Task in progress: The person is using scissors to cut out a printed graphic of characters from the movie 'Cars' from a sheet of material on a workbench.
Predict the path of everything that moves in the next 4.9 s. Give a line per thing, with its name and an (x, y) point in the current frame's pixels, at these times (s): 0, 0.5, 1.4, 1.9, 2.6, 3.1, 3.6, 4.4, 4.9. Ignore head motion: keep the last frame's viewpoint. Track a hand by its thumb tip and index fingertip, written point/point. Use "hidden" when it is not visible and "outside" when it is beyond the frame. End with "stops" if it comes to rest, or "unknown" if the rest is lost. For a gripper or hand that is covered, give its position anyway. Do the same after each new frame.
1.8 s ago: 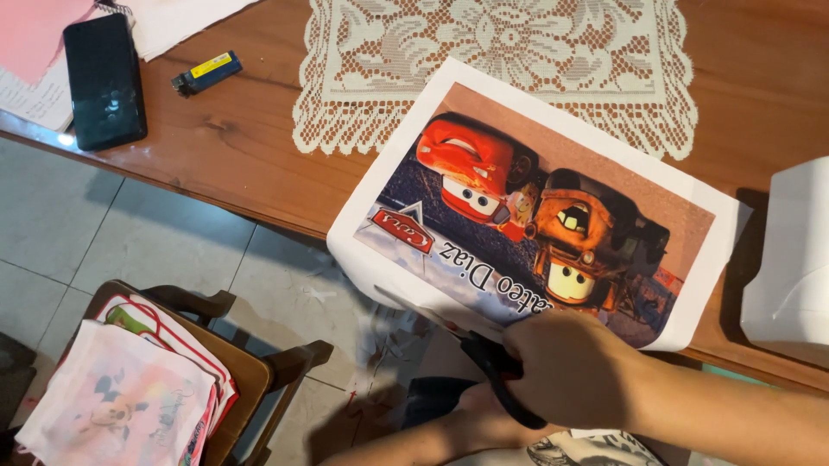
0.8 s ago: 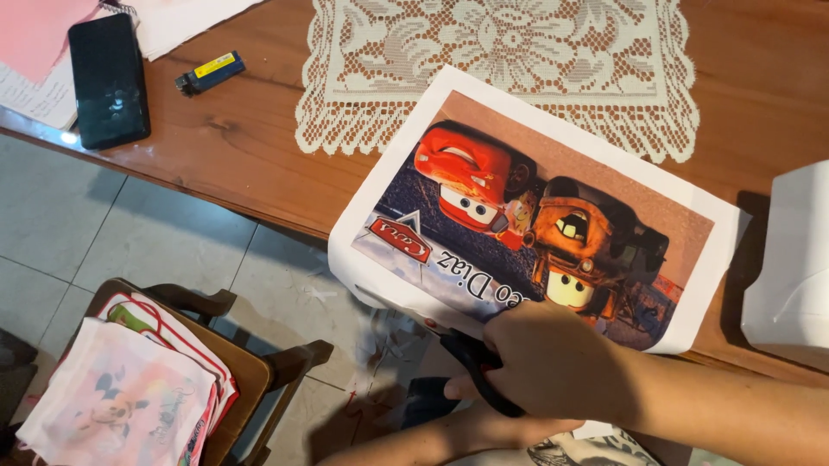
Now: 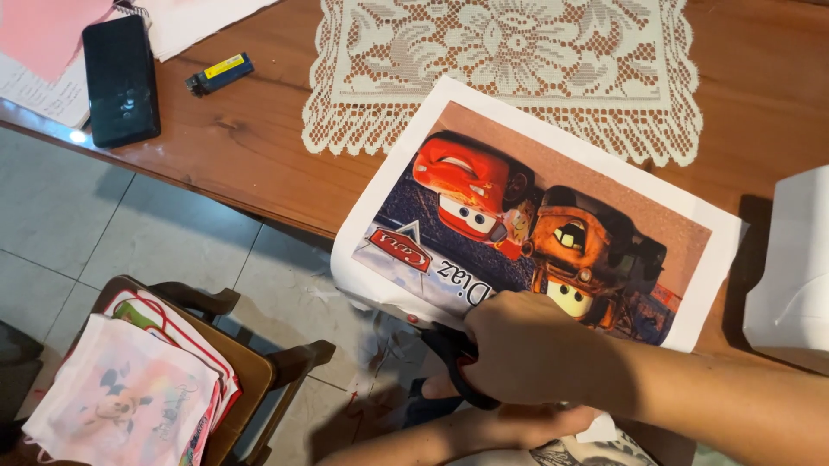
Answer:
Cars print fabric with the name Mateo Diaz: hidden hidden (529, 248) (523, 256) (508, 257) (501, 263) (500, 261) (505, 256) (534, 178)
black-handled scissors: (422, 325) (420, 326) (397, 327) (388, 319) (381, 325) (382, 323) (384, 323) (384, 313) (440, 99)
white fabric offcut strip: hidden hidden (589, 420) (557, 396) (363, 326) (344, 314) (340, 324) (331, 321) hidden
right hand: (426, 393)/(494, 367) (433, 383)/(497, 369) (403, 389)/(472, 362) (394, 380)/(456, 355) (390, 378)/(451, 370) (392, 378)/(453, 357) (393, 380)/(452, 359) (401, 366)/(453, 351) (415, 146)/(448, 179)

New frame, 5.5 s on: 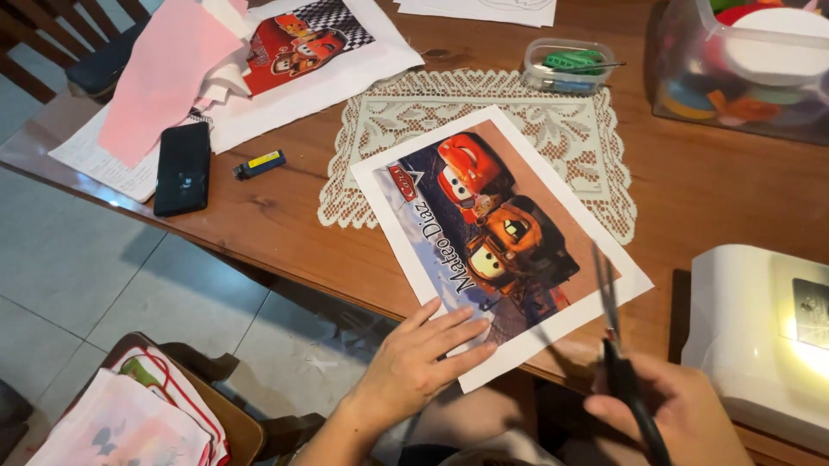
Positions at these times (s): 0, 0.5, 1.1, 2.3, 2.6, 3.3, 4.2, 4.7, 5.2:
Cars print fabric with the name Mateo Diaz: (492, 236) (490, 269) (480, 280) (483, 295) (482, 295) (482, 297) (483, 299) (489, 280) (507, 248)
black-handled scissors: (615, 352) (568, 376) (550, 384) (561, 399) (563, 397) (572, 400) (569, 399) outside outside
left hand: (464, 359)/(490, 346) (484, 359)/(495, 356) (489, 378)/(496, 373) (488, 378)/(495, 377) (498, 379)/(498, 381) (505, 392)/(496, 386) (508, 396)/(503, 387) (488, 288)/(456, 235) (500, 336)/(487, 248)
right hand: (583, 409)/(595, 393) (631, 434)/(618, 407) (612, 434)/(606, 414) (636, 448)/(626, 426) (633, 446)/(636, 429) (649, 448)/(654, 424) (650, 444)/(646, 425) outside/(649, 458) outside

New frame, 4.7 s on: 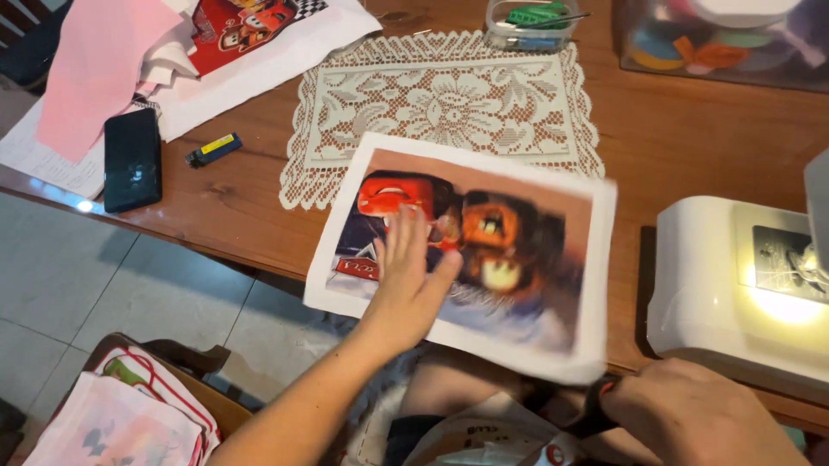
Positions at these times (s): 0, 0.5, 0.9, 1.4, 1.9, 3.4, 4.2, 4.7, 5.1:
Cars print fabric with the name Mateo Diaz: (460, 252) (474, 218) (468, 221) (469, 241) (471, 251) (469, 266) (471, 276) (478, 277) (446, 228)
black-handled scissors: (565, 443) (550, 446) (561, 425) (561, 355) (525, 344) (536, 361) (538, 362) (555, 410) (564, 439)
left hand: (456, 261)/(423, 209) (469, 309)/(453, 220) (360, 310)/(397, 285) (430, 323)/(436, 317) (449, 337)/(456, 330) (447, 343)/(440, 339) (461, 363)/(462, 356) (468, 370)/(469, 355) (457, 262)/(448, 215)
right hand: (594, 440)/(625, 413) (617, 434)/(620, 437) (594, 443)/(631, 430) (579, 407)/(602, 378) (583, 387)/(577, 365) (583, 401)/(604, 384) (611, 399)/(614, 376) (614, 437)/(606, 390) (583, 428)/(616, 426)

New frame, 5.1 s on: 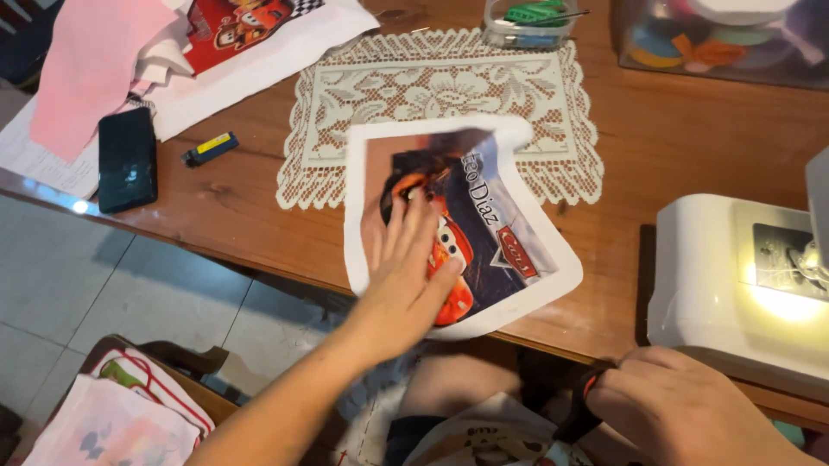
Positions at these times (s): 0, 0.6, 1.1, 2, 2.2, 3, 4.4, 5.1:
Cars print fabric with the name Mateo Diaz: (447, 227) (442, 206) (445, 206) (451, 234) (451, 234) (452, 238) (460, 258) (463, 264)
black-handled scissors: (567, 438) (576, 449) (584, 355) (529, 346) (528, 347) (537, 357) (540, 365) (544, 363)
left hand: (459, 261)/(449, 213) (442, 368)/(474, 271) (461, 328)/(474, 324) (474, 338)/(474, 337) (473, 340)/(468, 338) (467, 348)/(475, 341) (469, 367)/(479, 352) (479, 365)/(480, 360)
right hand: (587, 426)/(619, 424) (609, 417)/(641, 445) (587, 407)/(585, 367) (537, 400)/(578, 361) (537, 397)/(585, 365) (588, 390)/(591, 371) (596, 403)/(613, 379) (622, 394)/(622, 378)

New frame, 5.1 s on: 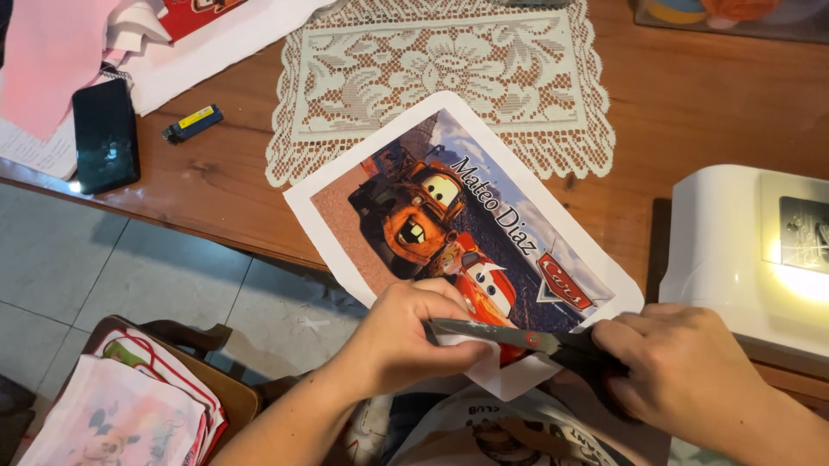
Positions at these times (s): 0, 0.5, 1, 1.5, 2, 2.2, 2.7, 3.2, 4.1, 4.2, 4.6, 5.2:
Cars print fabric with the name Mateo Diaz: (464, 243) (463, 226) (445, 200) (435, 197) (450, 192) (452, 197) (459, 219) (465, 219) (465, 233) (464, 235) (465, 246) (473, 251)
black-handled scissors: (547, 343) (552, 433) (545, 435) (555, 395) (573, 292) (556, 304) (542, 317) (528, 322) (535, 336) (537, 335) (539, 339) (542, 345)
left hand: (481, 348)/(482, 344) (472, 290)/(491, 239) (483, 237)/(474, 184) (316, 292)/(361, 236) (373, 298)/(394, 276) (400, 311)/(403, 294) (434, 301)/(444, 294) (453, 323)/(463, 316) (462, 338)/(471, 330) (459, 337)/(467, 332) (458, 333)/(469, 333) (459, 346)/(462, 345)
right hand: (627, 374)/(628, 359) (613, 446)/(631, 413) (593, 427)/(603, 411) (574, 420)/(625, 403) (608, 347)/(643, 347) (574, 354)/(630, 348) (547, 367)/(602, 341) (538, 372)/(586, 342) (613, 374)/(601, 354) (614, 375)/(604, 354) (596, 368)/(614, 359) (615, 374)/(619, 362)

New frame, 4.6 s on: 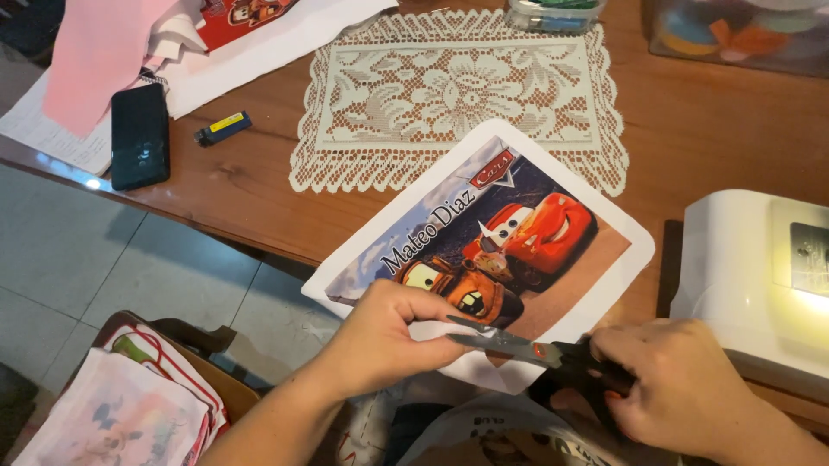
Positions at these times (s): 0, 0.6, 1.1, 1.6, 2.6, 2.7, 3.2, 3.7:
Cars print fabric with the name Mateo Diaz: (482, 256) (486, 263) (487, 265) (390, 346) (508, 161) (509, 184) (474, 207) (480, 221)
black-handled scissors: (548, 353) (550, 361) (551, 370) (557, 382) (572, 410) (570, 400) (498, 293) (518, 255)
left hand: (472, 340)/(483, 341) (471, 354)/(474, 353) (477, 355)/(480, 355) (370, 384)/(361, 392) (504, 268)/(514, 260) (473, 303)/(480, 292) (416, 258)/(426, 231) (447, 264)/(456, 205)
right hand: (604, 385)/(623, 377) (624, 392)/(627, 380) (627, 397)/(625, 376) (624, 435)/(630, 429) (639, 428)/(635, 431) (632, 418)/(622, 409) (544, 322)/(551, 282) (556, 312)/(570, 273)

